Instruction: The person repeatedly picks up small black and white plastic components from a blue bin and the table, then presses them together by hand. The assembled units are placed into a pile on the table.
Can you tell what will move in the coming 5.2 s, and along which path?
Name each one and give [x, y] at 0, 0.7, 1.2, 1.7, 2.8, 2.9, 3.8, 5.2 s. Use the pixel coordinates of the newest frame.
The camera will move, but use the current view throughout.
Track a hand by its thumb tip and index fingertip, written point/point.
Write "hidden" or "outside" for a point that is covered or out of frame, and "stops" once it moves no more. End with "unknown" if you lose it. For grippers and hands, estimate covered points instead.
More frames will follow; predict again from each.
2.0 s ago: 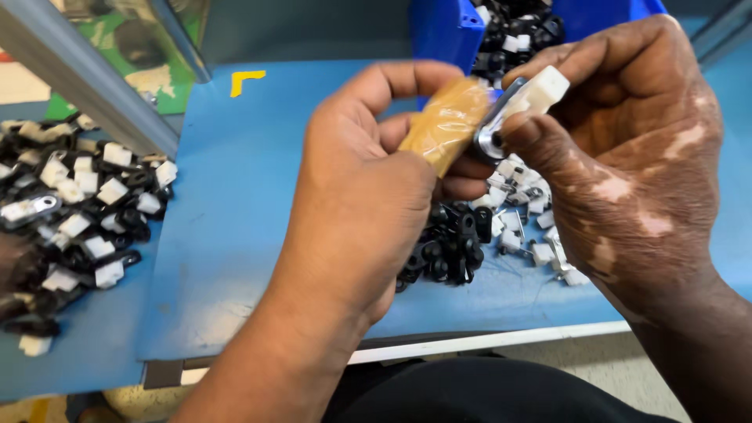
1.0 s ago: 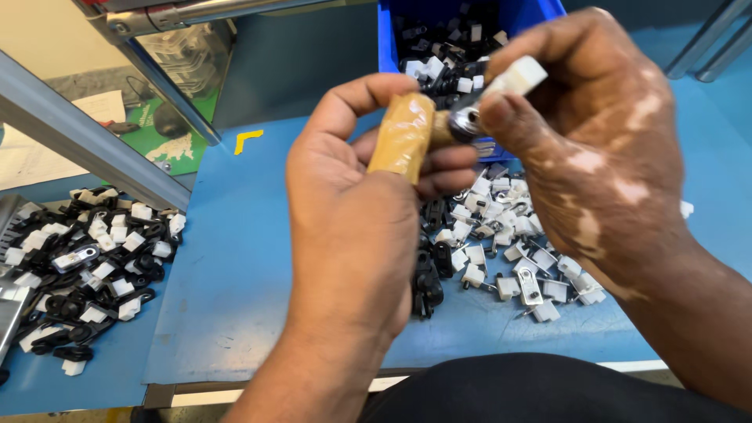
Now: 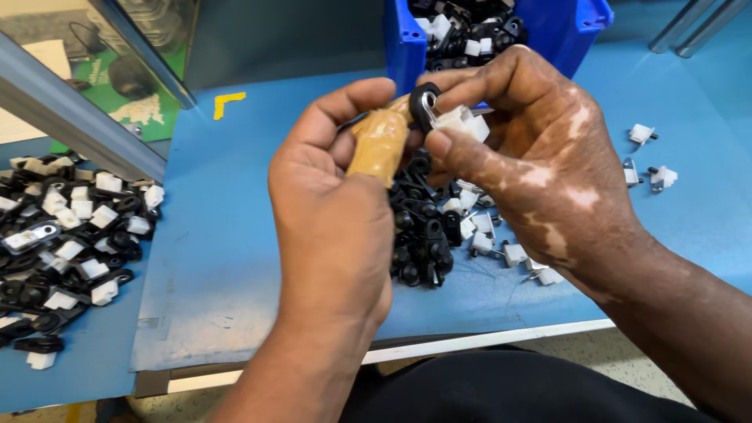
white plastic block with metal bracket: [462, 125] [558, 108] [556, 121] [545, 119] hidden hidden hidden hidden
black oblong plastic cover: [422, 106] [550, 79] [542, 83] [534, 104] hidden hidden hidden hidden
white plastic block with metal bracket: hidden hidden hidden hidden [509, 212] [522, 180] [489, 159] [565, 66]
black oblong plastic cover: hidden hidden hidden hidden [357, 190] [376, 188] [437, 161] [515, 141]
left hand: [401, 133]/[393, 93] [499, 128]/[480, 77] [505, 143]/[496, 134] [475, 159]/[509, 132] [346, 188]/[355, 163] [361, 173]/[372, 150] [424, 181]/[451, 170] [503, 103]/[496, 74]
right hand: [432, 140]/[449, 109] [545, 141]/[580, 98] [559, 150]/[568, 98] [523, 140]/[564, 93] [506, 228]/[506, 207] [529, 195]/[517, 181] [503, 181]/[499, 134] [536, 110]/[582, 48]

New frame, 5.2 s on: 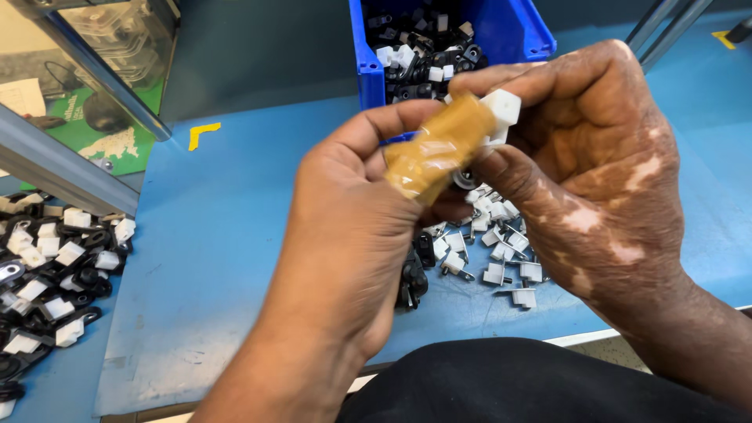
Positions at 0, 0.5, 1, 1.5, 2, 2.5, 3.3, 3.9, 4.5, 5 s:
white plastic block with metal bracket: [499, 112] [522, 103] [567, 124] [532, 141] [560, 172] [501, 202] hidden hidden hidden hidden
black oblong plastic cover: [465, 176] [471, 138] [483, 121] [494, 104] [572, 123] [481, 200] hidden hidden hidden hidden
white plastic block with metal bracket: [493, 273] [493, 273] [493, 273] [493, 273] [493, 273] [493, 273] [470, 257] [475, 186] [495, 160] hidden
black oblong plastic cover: hidden hidden hidden hidden hidden hidden [331, 228] [444, 199] [446, 158] [484, 128]
left hand: [452, 141]/[446, 113] [431, 131]/[424, 114] [476, 118]/[460, 72] [467, 129]/[458, 84] [524, 176]/[513, 101] [369, 253]/[375, 225] [322, 258]/[318, 215] [416, 193]/[435, 172] [423, 175]/[457, 170] [470, 136]/[475, 57]
right hand: [477, 152]/[514, 95] [505, 142]/[550, 92] [506, 131]/[535, 111] [509, 163]/[539, 120] [504, 220]/[596, 137] [469, 136]/[466, 159] [470, 277]/[468, 263] [486, 205]/[484, 177] [507, 176]/[496, 139] [522, 115]/[508, 72]

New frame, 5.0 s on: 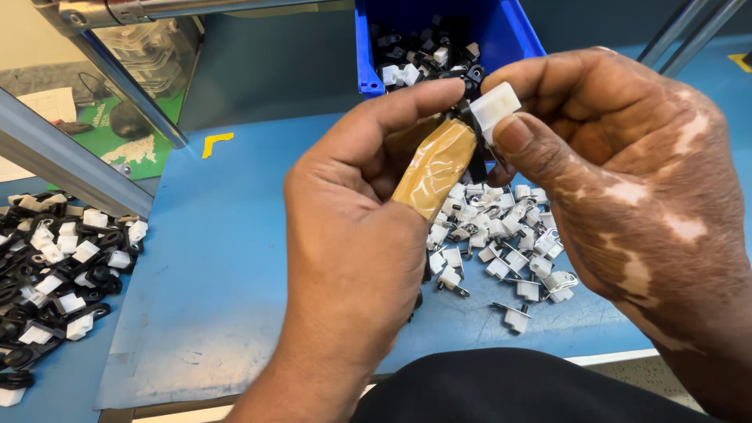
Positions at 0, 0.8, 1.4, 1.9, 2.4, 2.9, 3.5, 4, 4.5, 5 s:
white plastic block with metal bracket: [495, 109] [487, 158] [475, 145] [492, 160] [537, 127] [534, 130] [512, 140] [429, 208] [442, 200] [432, 84]
black oblong plastic cover: [472, 141] [477, 207] [445, 204] [456, 209] [494, 158] [493, 137] [446, 118] [410, 170] [414, 172] [426, 70]
left hand: [459, 149]/[462, 76] [443, 197]/[454, 160] [431, 173]/[435, 147] [448, 178]/[447, 156] [461, 141]/[458, 120] [462, 148]/[450, 126] [449, 161]/[427, 101] [384, 185]/[383, 153] [404, 209]/[382, 152] [329, 191]/[324, 172]
right hand: [506, 129]/[496, 89] [499, 169]/[486, 139] [474, 183]/[503, 120] [487, 199]/[512, 146] [508, 148]/[546, 109] [502, 153]/[507, 115] [480, 156]/[480, 126] [406, 252]/[451, 171] [411, 244]/[463, 182] [514, 131]/[520, 105]

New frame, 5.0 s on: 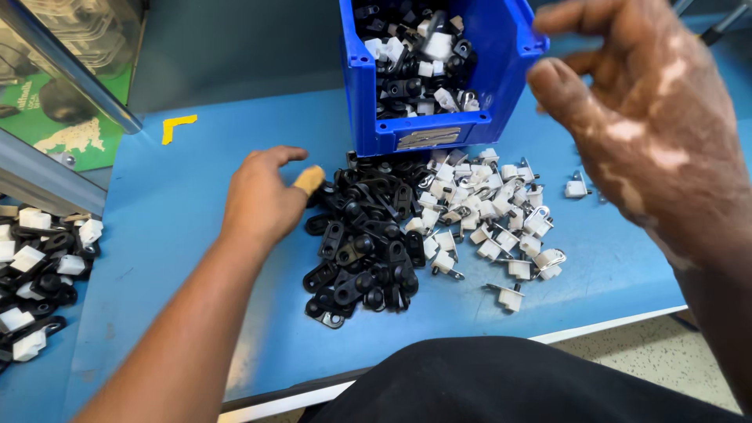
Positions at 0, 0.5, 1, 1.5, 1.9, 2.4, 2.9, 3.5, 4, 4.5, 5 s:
white plastic block with metal bracket: [509, 298] [492, 278] [492, 328] [470, 206] [509, 190] [552, 175] [527, 186] [513, 142] [554, 123] [584, 93] [541, 118]
black oblong plastic cover: hidden [306, 185] [365, 221] [411, 221] [465, 213] [490, 209] [461, 194] [470, 149] [494, 174] [496, 130] hidden
left hand: [312, 171]/[304, 150] [306, 185]/[303, 169] [350, 218]/[361, 193] [400, 220]/[419, 195] [442, 234]/[467, 205] [459, 207]/[482, 211] [452, 170]/[481, 201] [469, 175]/[467, 122] [490, 156]/[487, 136] [488, 109]/[448, 67] [492, 99]/[464, 51]
right hand: [532, 102]/[537, 72] [494, 289]/[472, 277] [508, 332]/[475, 308] [466, 222]/[455, 198] [496, 208]/[491, 184] [545, 203]/[547, 165] [535, 204]/[529, 169] [515, 175]/[522, 119] [548, 160]/[577, 102] [560, 125]/[571, 91] [553, 134]/[551, 84]

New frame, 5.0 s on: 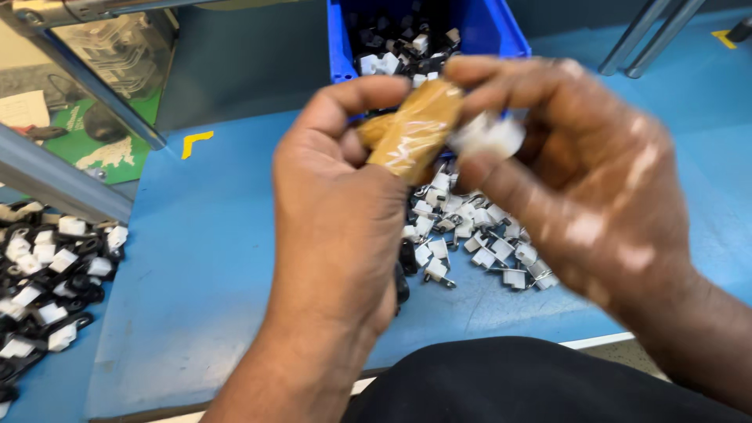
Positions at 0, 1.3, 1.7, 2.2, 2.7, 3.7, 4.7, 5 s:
white plastic block with metal bracket: [490, 136] [468, 159] [421, 90] stops
black oblong plastic cover: hidden [447, 156] [428, 80] hidden hidden hidden hidden hidden
white plastic block with metal bracket: [436, 269] [436, 269] [436, 269] [440, 255] [450, 303] [502, 188] [485, 130] [479, 130]
black oblong plastic cover: hidden hidden [270, 198] [346, 239] [353, 240] [467, 205] [458, 192] [454, 195]
left hand: [427, 125]/[404, 83] [314, 196]/[315, 184] [278, 214]/[269, 191] [337, 281]/[333, 226] [340, 260]/[343, 217] [440, 200]/[469, 203] [432, 167]/[424, 127] [439, 158]/[435, 118]
right hand: [474, 155]/[477, 110] [450, 207]/[437, 162] [460, 261]/[458, 235] [458, 273]/[438, 254] [454, 279]/[454, 267] [515, 211]/[511, 176] [464, 162]/[488, 110] [476, 170]/[503, 123]

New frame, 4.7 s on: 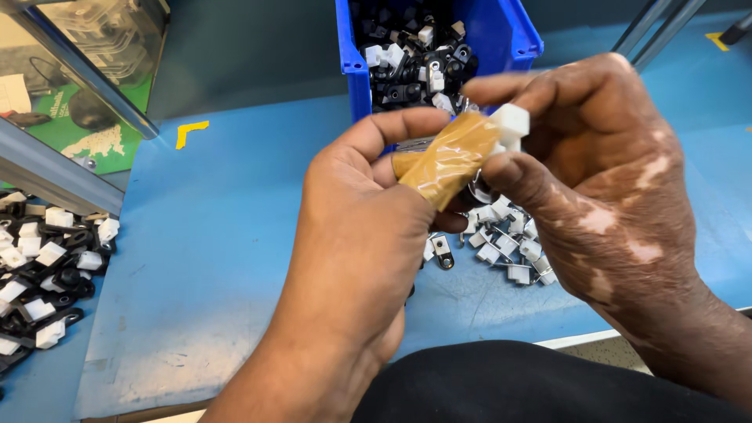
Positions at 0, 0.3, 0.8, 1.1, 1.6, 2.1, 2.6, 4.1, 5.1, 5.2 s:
white plastic block with metal bracket: [508, 125] [500, 123] [538, 119] [550, 125] [523, 146] [469, 133] [428, 182] [453, 79] stops
black oblong plastic cover: [476, 188] [472, 191] [460, 150] [475, 143] [430, 153] [386, 164] [396, 147] hidden hidden hidden
white plastic block with metal bracket: hidden hidden hidden hidden hidden hidden hidden [468, 232] [514, 161] [508, 162]
black oblong plastic cover: hidden hidden hidden hidden hidden hidden hidden [372, 230] [467, 175] [460, 166]
left hand: [450, 161]/[442, 119] [459, 151]/[454, 110] [442, 103]/[436, 87] [439, 153]/[426, 126] [433, 168]/[424, 126] [360, 177]/[342, 130] [377, 185]/[360, 138] [353, 228]/[364, 200] [440, 182]/[481, 171] [426, 197]/[466, 179]
right hand: [488, 156]/[512, 104] [499, 165]/[526, 117] [503, 152]/[518, 120] [499, 129]/[515, 100] [477, 188]/[513, 133] [384, 147]/[402, 140] [402, 242]/[431, 167] [473, 241]/[468, 228] [516, 191]/[521, 135] [519, 187]/[518, 146]

